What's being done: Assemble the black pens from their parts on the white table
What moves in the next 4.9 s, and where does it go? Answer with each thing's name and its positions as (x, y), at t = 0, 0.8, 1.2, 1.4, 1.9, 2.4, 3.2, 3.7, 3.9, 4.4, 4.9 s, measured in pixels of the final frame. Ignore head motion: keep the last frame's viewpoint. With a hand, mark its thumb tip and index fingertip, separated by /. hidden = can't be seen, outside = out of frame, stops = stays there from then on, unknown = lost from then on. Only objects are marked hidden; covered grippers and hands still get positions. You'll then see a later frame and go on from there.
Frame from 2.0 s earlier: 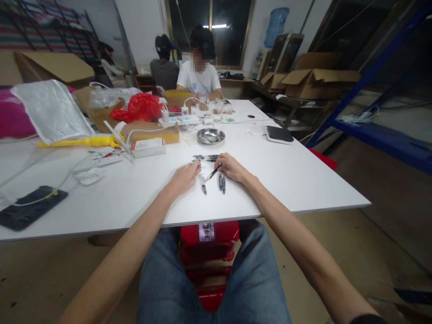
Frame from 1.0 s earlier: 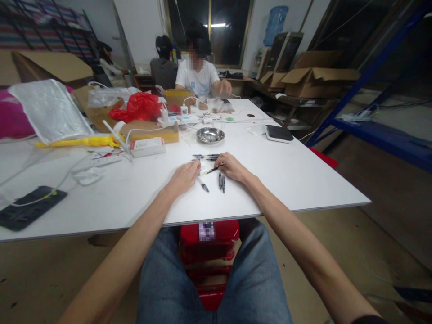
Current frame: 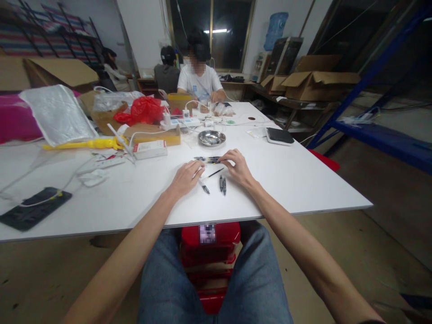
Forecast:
black gel pen: (213, 161) (209, 162) (207, 164) (207, 165) (200, 165) (201, 165) stops
right hand: (222, 161)/(217, 162) (220, 160)/(213, 162) (208, 166)/(208, 162) (212, 164)/(211, 166) (234, 194)/(226, 187) (214, 240)/(209, 228) (215, 238)/(210, 228) (214, 236)/(210, 232) (217, 231)/(212, 228) (218, 235)/(212, 234) (221, 230)/(214, 229)

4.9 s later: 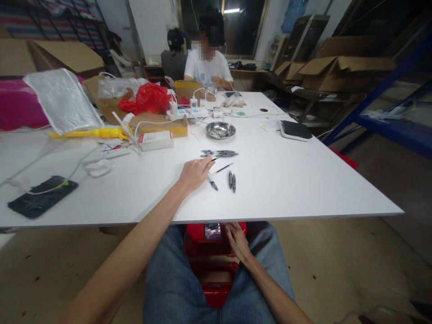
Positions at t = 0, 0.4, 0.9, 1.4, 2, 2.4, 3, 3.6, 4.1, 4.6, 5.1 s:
black gel pen: (212, 159) (205, 154) (195, 143) (198, 148) (203, 150) (202, 153) (208, 154) (205, 151) (205, 152) (205, 155) (206, 157)
left hand: (212, 162)/(210, 168) (204, 155)/(205, 163) (194, 146)/(198, 152) (197, 149)/(198, 157) (201, 152)/(202, 158) (203, 155)/(203, 158) (211, 157)/(209, 159) (202, 153)/(204, 155) (205, 154)/(207, 155) (207, 156)/(210, 154) (212, 158)/(210, 160)
right hand: (227, 226)/(220, 224) (252, 249)/(236, 237) (208, 167)/(204, 166) (206, 172)/(205, 169) (207, 171)/(206, 171) (208, 168)/(206, 171) (212, 165)/(208, 168) (216, 156)/(213, 153) (215, 150)/(214, 151) (215, 153)/(213, 153) (210, 152)/(218, 161)

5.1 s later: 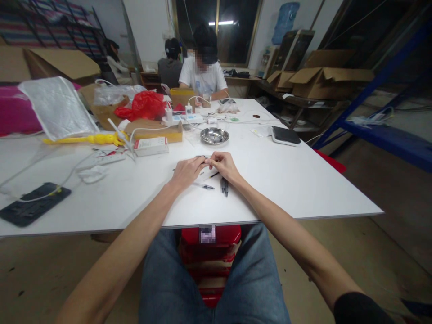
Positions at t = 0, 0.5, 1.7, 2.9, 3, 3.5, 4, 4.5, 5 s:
black gel pen: (200, 163) (198, 164) (188, 167) (198, 164) (198, 163) (201, 163) (201, 163) (202, 159) (206, 158)
black pen cap: (227, 188) (227, 188) (231, 149) (218, 159) (218, 159) (212, 165) hidden hidden hidden
left hand: (206, 164)/(204, 166) (204, 163)/(206, 162) (203, 164)/(204, 167) (204, 163)/(206, 164) (205, 163)/(206, 164) (206, 167)/(211, 155) (208, 168)/(217, 148) (207, 167)/(219, 149) (203, 159)/(204, 159)
right hand: (204, 158)/(212, 167) (205, 157)/(212, 171) (230, 153)/(226, 145) (216, 159)/(213, 158) (216, 160)/(213, 158) (208, 165)/(202, 165) (208, 163)/(205, 163) (208, 162)/(205, 166) (212, 158)/(211, 162)

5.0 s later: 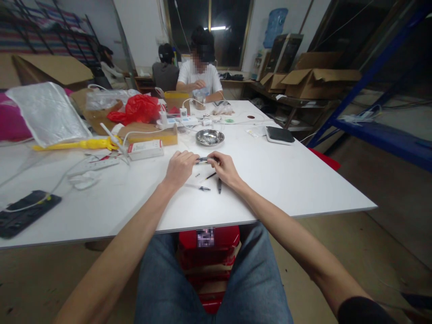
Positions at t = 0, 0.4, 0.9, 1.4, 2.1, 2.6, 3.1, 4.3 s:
right hand: (207, 159)/(206, 163) (209, 155)/(213, 172) (207, 158)/(209, 168) (207, 158)/(209, 170) (205, 163)/(205, 163) (207, 158)/(208, 168) (210, 156)/(212, 167) (210, 164)/(209, 161)

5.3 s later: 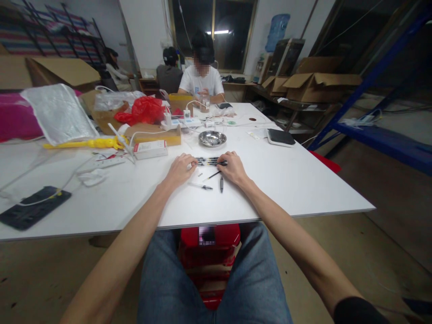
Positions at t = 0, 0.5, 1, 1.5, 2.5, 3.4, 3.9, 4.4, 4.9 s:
black ink refill: (213, 176) (212, 176) (212, 175) (212, 174) (215, 173) (218, 155) (215, 155) (215, 145) (208, 153)
clear pen barrel with black grip: (203, 186) (203, 186) (203, 186) (203, 186) (202, 187) (199, 151) (187, 146) (185, 149) (190, 153)
left hand: (195, 165)/(198, 166) (200, 169)/(198, 172) (200, 170)/(197, 174) (195, 171)/(197, 173) (198, 190)/(198, 182) (193, 156)/(192, 156) (188, 148)/(188, 146) (188, 153)/(192, 150) (190, 156)/(195, 150)
right hand: (219, 165)/(217, 164) (209, 174)/(209, 175) (207, 176)/(209, 176) (210, 174)/(209, 175) (214, 176)/(214, 174) (221, 160)/(219, 162) (219, 156)/(217, 158) (216, 142)/(214, 147) (211, 154)/(208, 155)

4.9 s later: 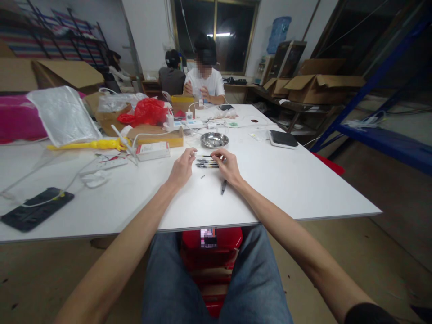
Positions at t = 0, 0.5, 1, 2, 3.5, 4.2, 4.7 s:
black ink refill: (211, 156) (211, 159) (211, 156) (205, 164) hidden (203, 168) hidden
clear pen barrel with black grip: (192, 155) (197, 162) (196, 163) (197, 166) (186, 165) (197, 170) (193, 169)
small pen end plug: (203, 176) (203, 176) (203, 176) (203, 176) (209, 165) stops
left hand: (192, 158)/(197, 152) (198, 164)/(201, 161) (200, 162)/(199, 164) (205, 166)/(203, 169) (193, 166)/(196, 168) (207, 169)/(207, 167) (203, 167)/(206, 167)
right hand: (213, 157)/(210, 157) (213, 157)/(211, 160) (218, 154)/(213, 155) (203, 162)/(208, 165) (210, 165)/(208, 165) (208, 163)/(208, 163) (210, 159)/(212, 163)

